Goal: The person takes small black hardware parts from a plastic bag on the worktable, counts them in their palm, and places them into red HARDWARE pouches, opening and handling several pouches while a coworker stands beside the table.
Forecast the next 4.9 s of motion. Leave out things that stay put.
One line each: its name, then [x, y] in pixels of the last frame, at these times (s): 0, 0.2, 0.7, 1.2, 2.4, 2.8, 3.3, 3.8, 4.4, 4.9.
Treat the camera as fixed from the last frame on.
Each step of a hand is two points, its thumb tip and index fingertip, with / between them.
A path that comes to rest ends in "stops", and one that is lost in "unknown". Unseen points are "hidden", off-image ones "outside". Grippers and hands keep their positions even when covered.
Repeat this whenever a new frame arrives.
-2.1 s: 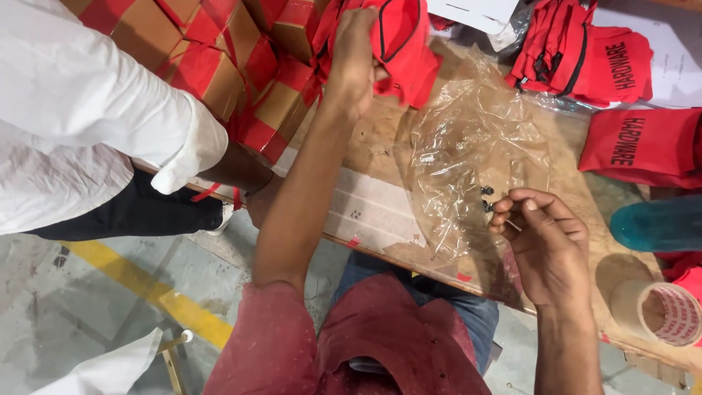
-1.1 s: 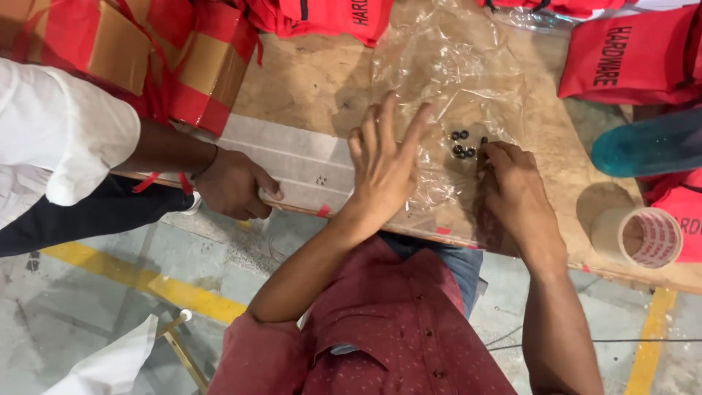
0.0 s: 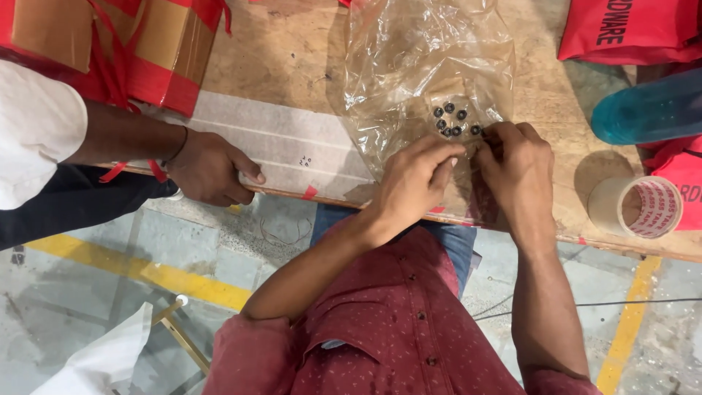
bunch of small black nuts: [452, 121] [452, 121] [452, 121] [452, 121] [432, 164] [428, 167] [429, 167] [424, 164] [406, 180] [407, 175]
left hand: [446, 169]/[462, 147] [451, 156]/[462, 148] [434, 140]/[460, 145] [425, 140]/[451, 143] [402, 136]/[443, 140] [399, 136]/[445, 139] [394, 136]/[443, 137] [388, 134]/[440, 133] [375, 156]/[421, 152] [363, 152]/[418, 142]
right hand: [483, 146]/[490, 130] [489, 149]/[491, 134] [492, 131]/[492, 114] [478, 130]/[478, 107] [450, 157]/[447, 134] [478, 124]/[468, 102] [460, 122]/[459, 105] [469, 130]/[460, 104] [437, 139]/[435, 120] [453, 155]/[451, 136]

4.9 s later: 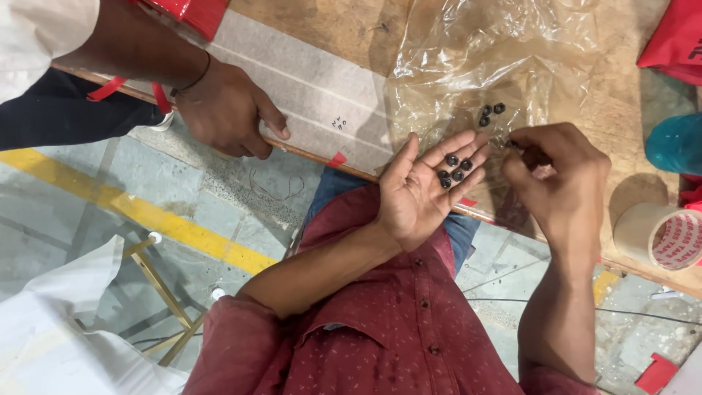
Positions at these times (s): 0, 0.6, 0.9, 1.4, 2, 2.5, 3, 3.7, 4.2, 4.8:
clear plastic bag: [488, 71] [488, 71] [488, 71] [488, 71] [488, 71] [488, 71] [488, 71] [488, 71] [488, 71] [487, 95]
bunch of small black nuts: [453, 171] [458, 167] [456, 167] [456, 164] [448, 167] [445, 166] [443, 169] [418, 178] [415, 176] [411, 180]
single small black nut: hidden hidden hidden hidden hidden [475, 121] [475, 121] [480, 132] [586, 161] hidden
left hand: [408, 136]/[470, 136] [404, 129]/[478, 131] [401, 128]/[477, 132] [403, 128]/[474, 129] [399, 135]/[466, 135] [397, 134]/[464, 132] [395, 136]/[462, 133] [380, 151]/[432, 144] [380, 150]/[431, 142] [374, 153]/[426, 142]
right hand: [510, 160]/[513, 138] [536, 135]/[533, 113] [504, 129]/[499, 101] [491, 164]/[490, 137] [486, 117]/[495, 103] [518, 116]/[524, 104] [517, 142]/[524, 128] [486, 143]/[482, 119] [583, 167]/[594, 150] [580, 95]/[592, 62]

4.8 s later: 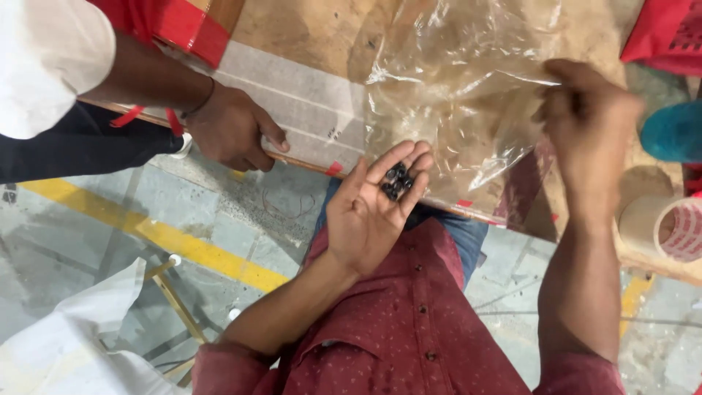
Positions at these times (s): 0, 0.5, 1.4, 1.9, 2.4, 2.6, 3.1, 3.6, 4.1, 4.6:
clear plastic bag: [466, 93] [515, 219] [550, 311] [503, 258] stops
bunch of small black nuts: [397, 181] [390, 188] [476, 201] [488, 203] [466, 190] [456, 188] [435, 177] [432, 177] [429, 174] [442, 169]
left hand: [360, 157]/[410, 143] [355, 163]/[402, 151] [478, 198]/[493, 172] [487, 192]/[505, 173] [438, 156]/[491, 153] [420, 155]/[474, 149] [396, 152]/[451, 135] [394, 152]/[449, 135] [392, 150]/[447, 132] [410, 147]/[465, 132]

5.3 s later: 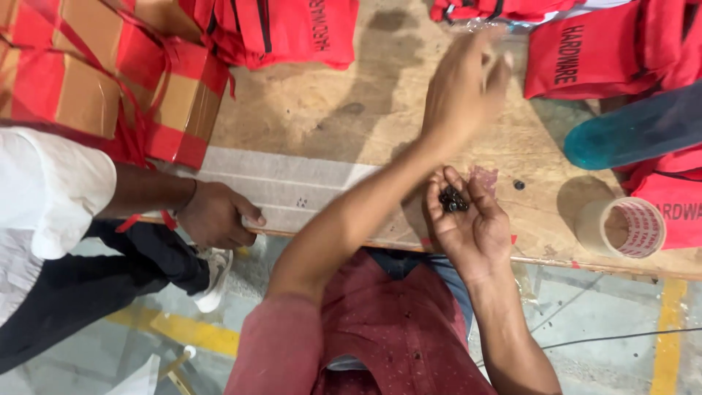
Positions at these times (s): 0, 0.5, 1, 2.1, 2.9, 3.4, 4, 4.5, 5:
bunch of small black nuts: [453, 200] [473, 217] hidden hidden [475, 119] [466, 128] [462, 128] hidden hidden
red HARDWARE pouch: [532, 7] outside [462, 79] [470, 115] [446, 142] [443, 152] [449, 161] [452, 170] [443, 113]
left hand: [505, 60]/[495, 30] outside [443, 62]/[430, 36] [438, 124]/[444, 76] [437, 110]/[434, 90] [442, 113]/[431, 90] [447, 122]/[441, 113] [447, 124]/[441, 118] [439, 82]/[438, 83]
right hand: [475, 181]/[451, 169] [492, 199]/[470, 194] [465, 115]/[472, 97] [528, 62]/[538, 68] [505, 84]/[462, 95] [488, 102]/[460, 99] [498, 88]/[449, 96] [505, 72]/[428, 102] [493, 110]/[478, 95]

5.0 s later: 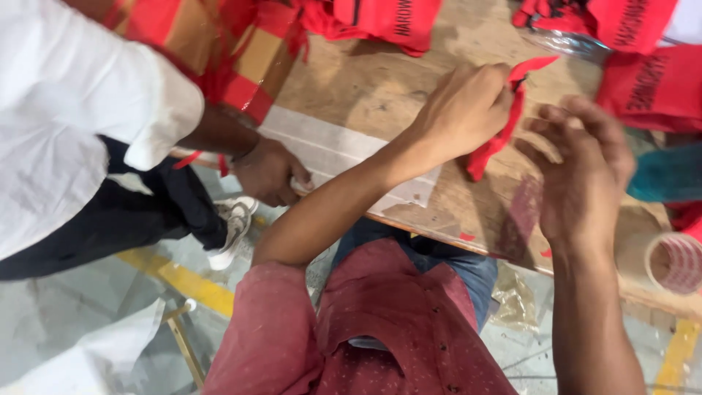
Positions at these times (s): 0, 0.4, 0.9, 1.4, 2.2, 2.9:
red HARDWARE pouch: [501, 123] [513, 108] outside [392, 15] [428, 13] [428, 13]
left hand: [506, 90]/[503, 93] [510, 84]/[517, 59] [379, 172]/[384, 160] [388, 184]/[394, 172] [415, 176]/[417, 168] [419, 173]/[424, 166]
right hand: [563, 124]/[546, 109] [498, 133]/[496, 115] [477, 41]/[504, 9] [368, 75]/[420, 12] outside/[676, 312] [662, 357]/[641, 308]

